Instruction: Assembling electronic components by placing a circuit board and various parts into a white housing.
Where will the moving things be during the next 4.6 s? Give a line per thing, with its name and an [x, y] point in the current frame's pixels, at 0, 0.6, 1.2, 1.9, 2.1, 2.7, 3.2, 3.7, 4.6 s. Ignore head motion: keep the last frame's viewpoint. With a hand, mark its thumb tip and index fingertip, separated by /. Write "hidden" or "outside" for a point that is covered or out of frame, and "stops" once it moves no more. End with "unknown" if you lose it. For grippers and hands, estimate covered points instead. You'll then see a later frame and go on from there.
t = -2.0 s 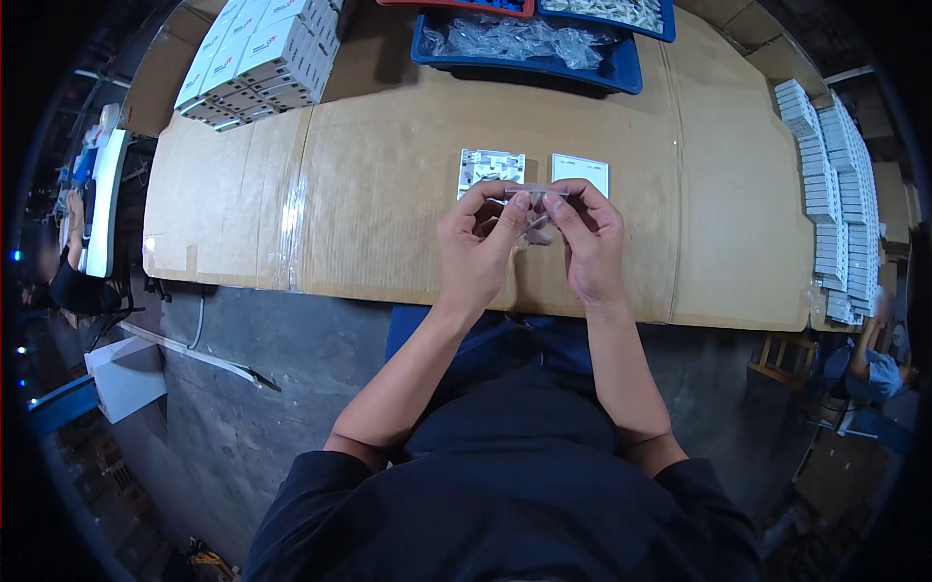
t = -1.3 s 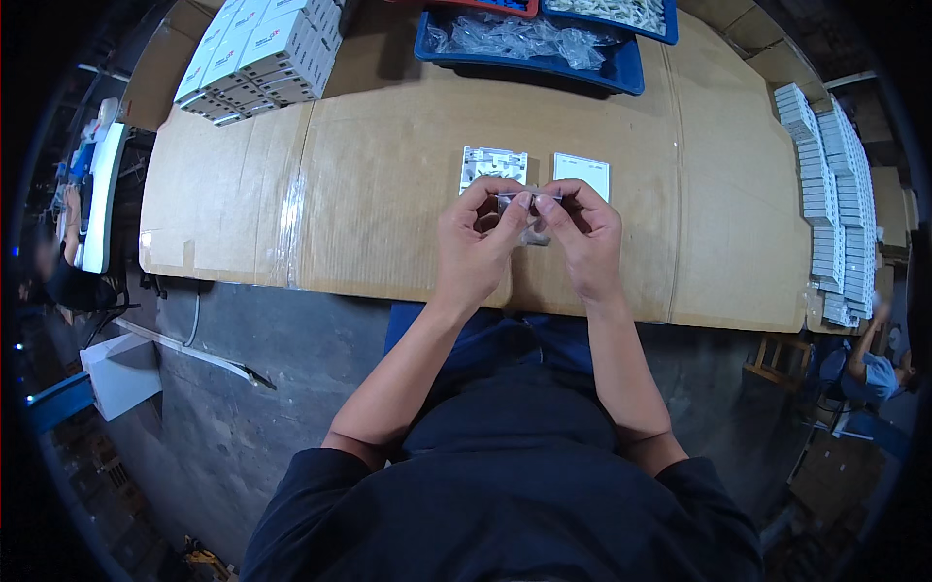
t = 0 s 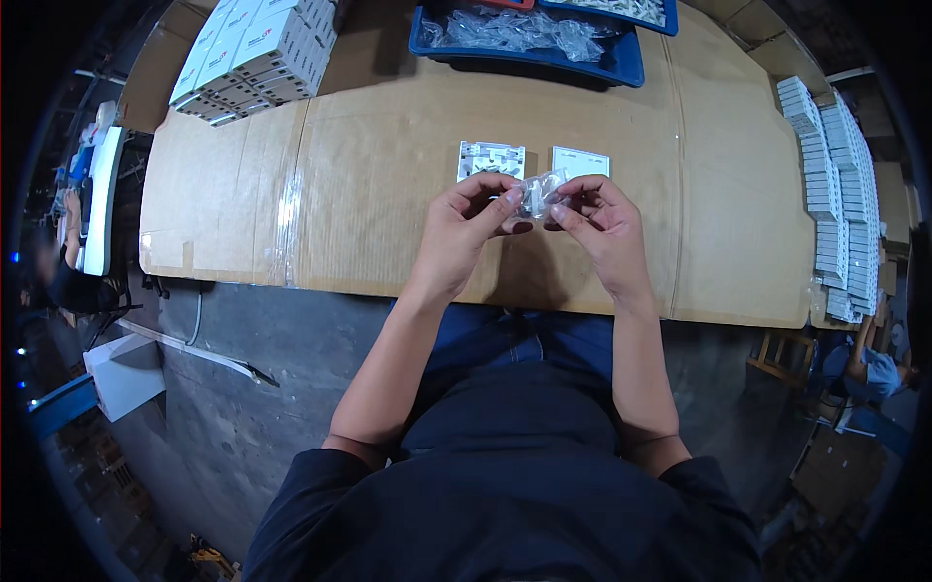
left hand: [516, 194]/[520, 190] [519, 204]/[516, 181] [522, 200]/[520, 175] [512, 197]/[514, 181] [526, 209]/[522, 180] [522, 211]/[517, 188] [511, 202]/[513, 191] [513, 212]/[514, 201] [530, 229]/[522, 199]
right hand: [557, 213]/[561, 194] [550, 212]/[552, 200] [552, 214]/[556, 194] [548, 222]/[540, 205] [546, 222]/[537, 205] [555, 213]/[549, 191] [556, 216]/[550, 192] [551, 218]/[543, 200] [549, 217]/[546, 200]

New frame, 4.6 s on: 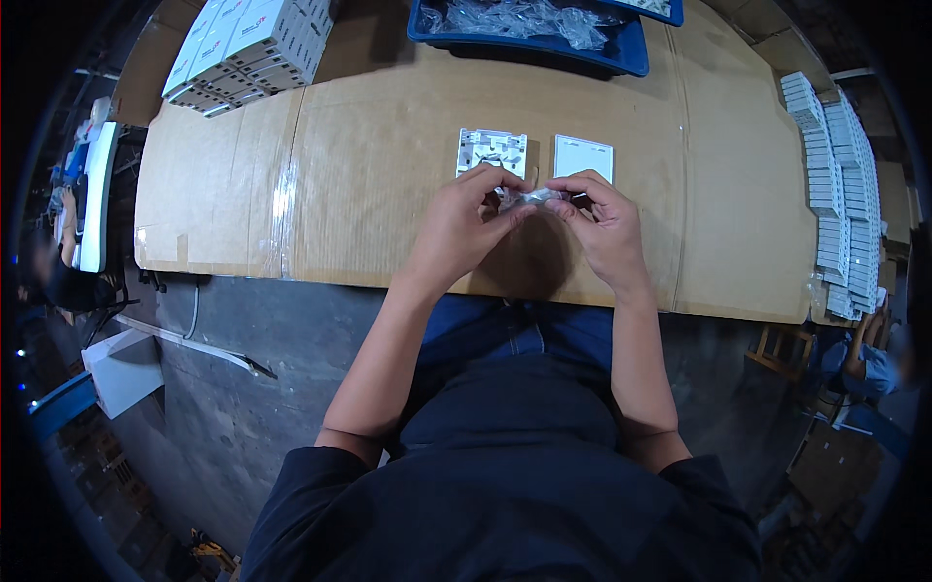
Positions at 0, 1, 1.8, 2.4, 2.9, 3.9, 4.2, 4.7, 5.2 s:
small clear plastic bag of screws and parts: [533, 198] [494, 163] [483, 166] [485, 166] [481, 163] [489, 174] [508, 179] [523, 182] [524, 188]
white square housing base: [492, 154] [481, 165] [481, 161] [485, 159] [480, 156] [490, 170] [507, 177] [515, 178] [519, 183]
left hand: [531, 219]/[524, 188] [472, 174]/[474, 158] [449, 192]/[468, 164] [459, 200]/[466, 166] [458, 204]/[461, 165] [468, 198]/[469, 168] [494, 214]/[504, 181] [487, 217]/[504, 186] [488, 223]/[503, 189]
right hand: [551, 207]/[548, 190] [521, 170]/[515, 156] [513, 177]/[507, 171] [510, 176]/[504, 171] [505, 176]/[507, 173] [523, 176]/[519, 176] [539, 181]/[538, 178] [550, 188]/[544, 177] [546, 201]/[551, 193]

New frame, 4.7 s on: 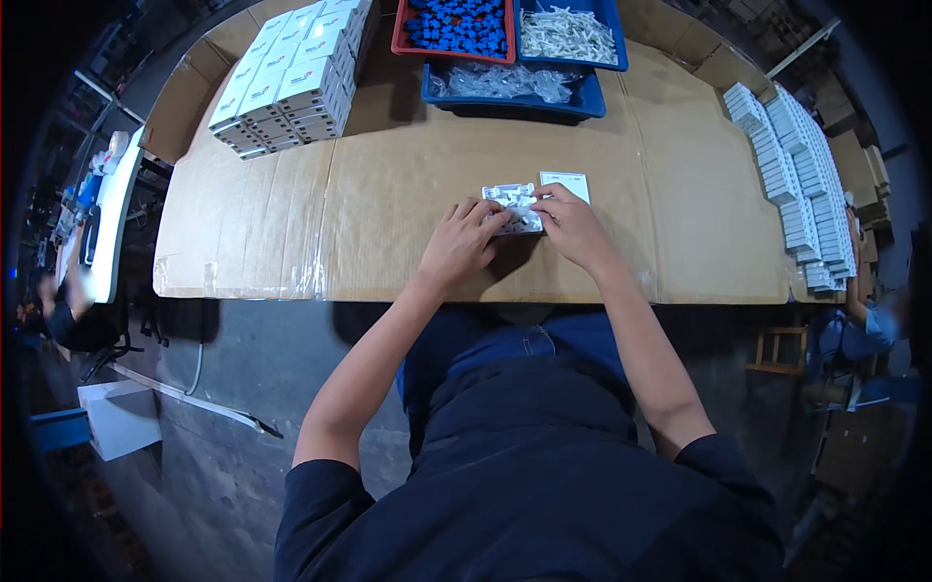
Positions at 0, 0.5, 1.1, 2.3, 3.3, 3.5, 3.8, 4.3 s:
white square housing base: [513, 208] [515, 214] [517, 218] [522, 227] stops
small blue connector: hidden hidden hidden hidden outside outside outside [615, 47]
left hand: [492, 245]/[504, 216] [493, 249]/[504, 218] [497, 249]/[503, 220] [521, 246]/[496, 188] [524, 247]/[500, 198] [523, 247]/[498, 197] [523, 243]/[498, 193] [510, 253]/[492, 191]
right hand: [541, 214]/[535, 207] [539, 225]/[542, 220] [543, 227]/[546, 224] [514, 6]/[515, 6] outside outside outside [614, 62]/[627, 29]

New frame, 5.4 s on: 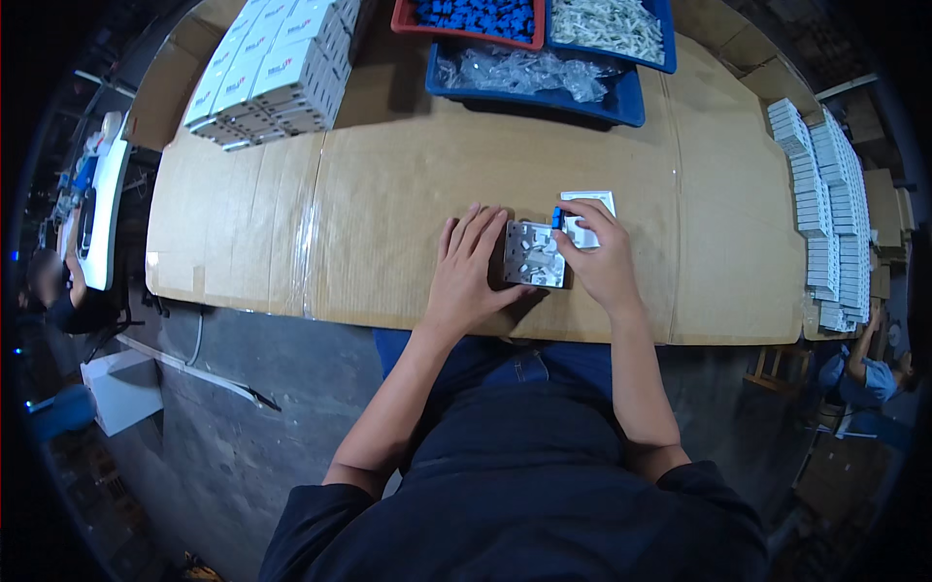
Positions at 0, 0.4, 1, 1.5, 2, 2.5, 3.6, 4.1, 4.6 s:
small clear plastic bag of screws and parts: [536, 258] [534, 255] [531, 250] [529, 246] [524, 239] [483, 260] [524, 294] [532, 295] [534, 283]
white square housing base: [534, 255] [534, 255] [534, 255] [529, 242] [527, 236] [485, 264] [525, 296] [533, 295] [535, 285]
white square cover plate: [588, 217] [588, 217] [588, 217] [588, 217] [596, 210] [601, 214] [568, 242] stops
small blue connector: [558, 218] [520, 231] [522, 232] [521, 213] [534, 210] [519, 266] [552, 319] [562, 315] [561, 310]
left hand: [524, 287]/[506, 213] [529, 286]/[509, 223] [530, 285]/[510, 228] [517, 275]/[497, 211] [522, 275]/[494, 209] [452, 259]/[457, 218] [497, 276]/[527, 257] [498, 266]/[534, 255] [494, 248]/[559, 253]
right hand: [558, 234]/[563, 207] [527, 247]/[529, 227] [527, 247]/[529, 228] [567, 252]/[565, 213] [610, 232]/[608, 210] [613, 207]/[628, 187] [589, 249]/[543, 210] [594, 247]/[544, 208] [604, 232]/[555, 198]

